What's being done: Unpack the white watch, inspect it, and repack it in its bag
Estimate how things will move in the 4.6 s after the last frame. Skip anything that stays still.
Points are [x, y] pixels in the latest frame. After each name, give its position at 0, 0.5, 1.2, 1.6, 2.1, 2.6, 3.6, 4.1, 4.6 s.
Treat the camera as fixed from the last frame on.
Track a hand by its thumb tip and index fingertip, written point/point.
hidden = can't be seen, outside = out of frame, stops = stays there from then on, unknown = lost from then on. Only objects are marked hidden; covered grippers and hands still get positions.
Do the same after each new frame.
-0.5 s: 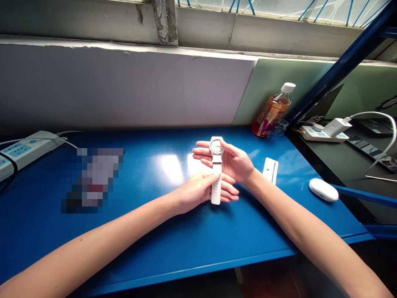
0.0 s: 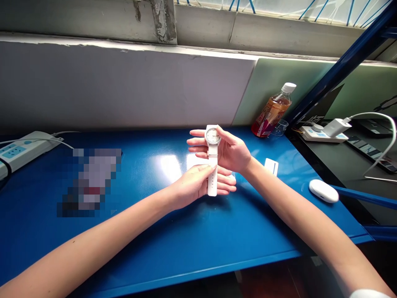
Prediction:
white wristwatch: [213, 150] [213, 156] [215, 152] [216, 152] [217, 152] [216, 154] [214, 159] [214, 157] [216, 154]
left hand: [222, 161]/[233, 176] [221, 166]/[234, 180] [220, 168]/[235, 179] [214, 163]/[234, 176] [212, 167]/[234, 175] [216, 161]/[233, 173] [221, 166]/[232, 176] [225, 172]/[235, 178] [223, 172]/[229, 169]
right hand: [214, 129]/[192, 133] [212, 133]/[192, 142] [215, 131]/[195, 138] [215, 131]/[197, 138] [226, 121]/[198, 136] [220, 127]/[196, 139] [213, 127]/[201, 134] [210, 138]/[196, 137] [214, 136]/[201, 133]

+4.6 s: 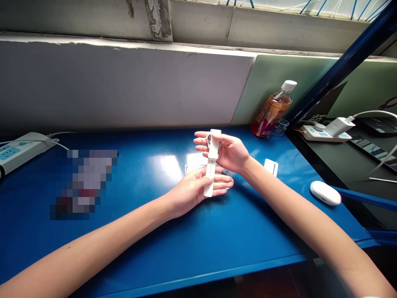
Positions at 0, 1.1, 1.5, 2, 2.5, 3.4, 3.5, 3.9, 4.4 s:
white wristwatch: [213, 156] [215, 155] [215, 153] [215, 152] [214, 141] [217, 158] [216, 157] [212, 159] [216, 161]
clear plastic bag with white label: [196, 163] [196, 163] [196, 163] [196, 163] [196, 163] [196, 163] [196, 163] [196, 163] [209, 171]
left hand: [220, 174]/[226, 171] [221, 178]/[231, 175] [219, 177]/[228, 172] [219, 175]/[229, 172] [208, 159]/[215, 160] [220, 171]/[221, 174] [213, 168]/[215, 171] [202, 166]/[207, 163] [206, 185]/[206, 163]
right hand: [211, 137]/[197, 134] [214, 131]/[196, 137] [227, 119]/[196, 134] [231, 115]/[196, 133] [225, 118]/[208, 122] [224, 148]/[211, 141] [224, 149]/[210, 144] [217, 159]/[212, 158] [228, 158]/[223, 157]

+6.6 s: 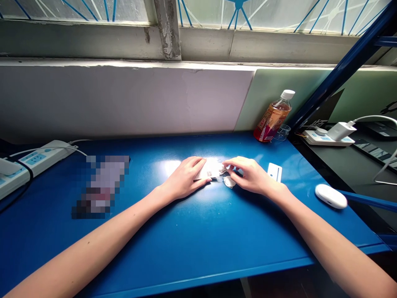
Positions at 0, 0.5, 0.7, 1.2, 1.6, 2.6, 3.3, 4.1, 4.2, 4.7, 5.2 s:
right hand: [229, 172]/[221, 167] [231, 170]/[222, 163] [229, 175]/[217, 162] [232, 169]/[222, 162] [229, 168]/[221, 159] [221, 176]/[214, 173] [220, 177]/[214, 176] [215, 183]/[212, 170] [214, 184]/[212, 170] [228, 168]/[216, 162] [226, 170]/[214, 162]

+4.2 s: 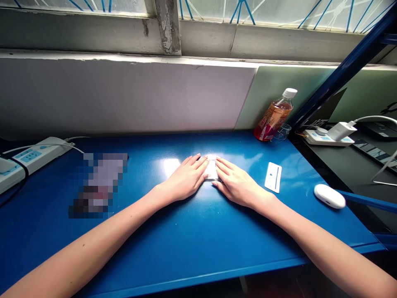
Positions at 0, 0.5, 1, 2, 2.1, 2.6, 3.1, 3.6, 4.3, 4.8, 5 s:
clear plastic bag with white label: [211, 169] [213, 170] [212, 167] [215, 170] [216, 172] [212, 177] [215, 172] stops
left hand: [209, 176]/[210, 161] [210, 177]/[210, 161] [210, 175]/[213, 164] [211, 168]/[207, 169] [209, 164]/[206, 167] [200, 164]/[203, 164] [212, 188]/[212, 160] [211, 193]/[208, 159] stops
right hand: [213, 183]/[211, 168] [228, 167]/[216, 161] [225, 169]/[214, 161] [229, 158]/[226, 160] [228, 158]/[225, 158] [224, 169]/[221, 160] [222, 188]/[220, 158] [223, 191]/[221, 156] stops

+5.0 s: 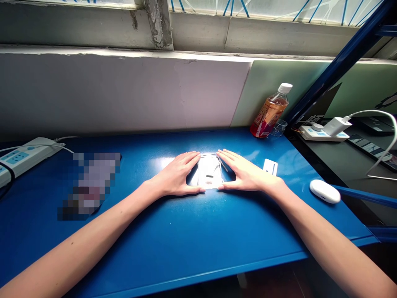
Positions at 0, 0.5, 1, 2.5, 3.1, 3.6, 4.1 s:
left hand: [205, 193]/[204, 157] [205, 192]/[205, 158] [204, 190]/[204, 157] [204, 189]/[202, 154] [202, 187]/[202, 154] [194, 165]/[198, 155] [203, 180]/[202, 157]
right hand: [218, 190]/[216, 154] [219, 190]/[215, 153] [219, 190]/[215, 155] [219, 188]/[217, 153] [217, 188]/[216, 153] [220, 172]/[217, 163] [220, 179]/[215, 156]

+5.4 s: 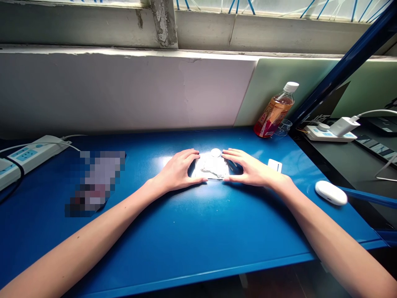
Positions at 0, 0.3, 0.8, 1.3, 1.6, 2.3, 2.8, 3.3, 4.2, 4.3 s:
left hand: [208, 182]/[202, 158] [208, 183]/[203, 157] [207, 182]/[203, 157] [206, 180]/[201, 159] [206, 174]/[203, 160] [201, 163]/[202, 156] [205, 177]/[205, 150] [206, 177]/[204, 155] [204, 177]/[206, 158] [204, 177]/[206, 159]
right hand: [224, 182]/[220, 155] [224, 181]/[221, 155] [225, 182]/[221, 155] [227, 185]/[218, 161] [228, 179]/[219, 162] [228, 163]/[222, 154] [227, 159]/[221, 154] [226, 177]/[222, 155] [222, 179]/[218, 158] [223, 179]/[218, 158]

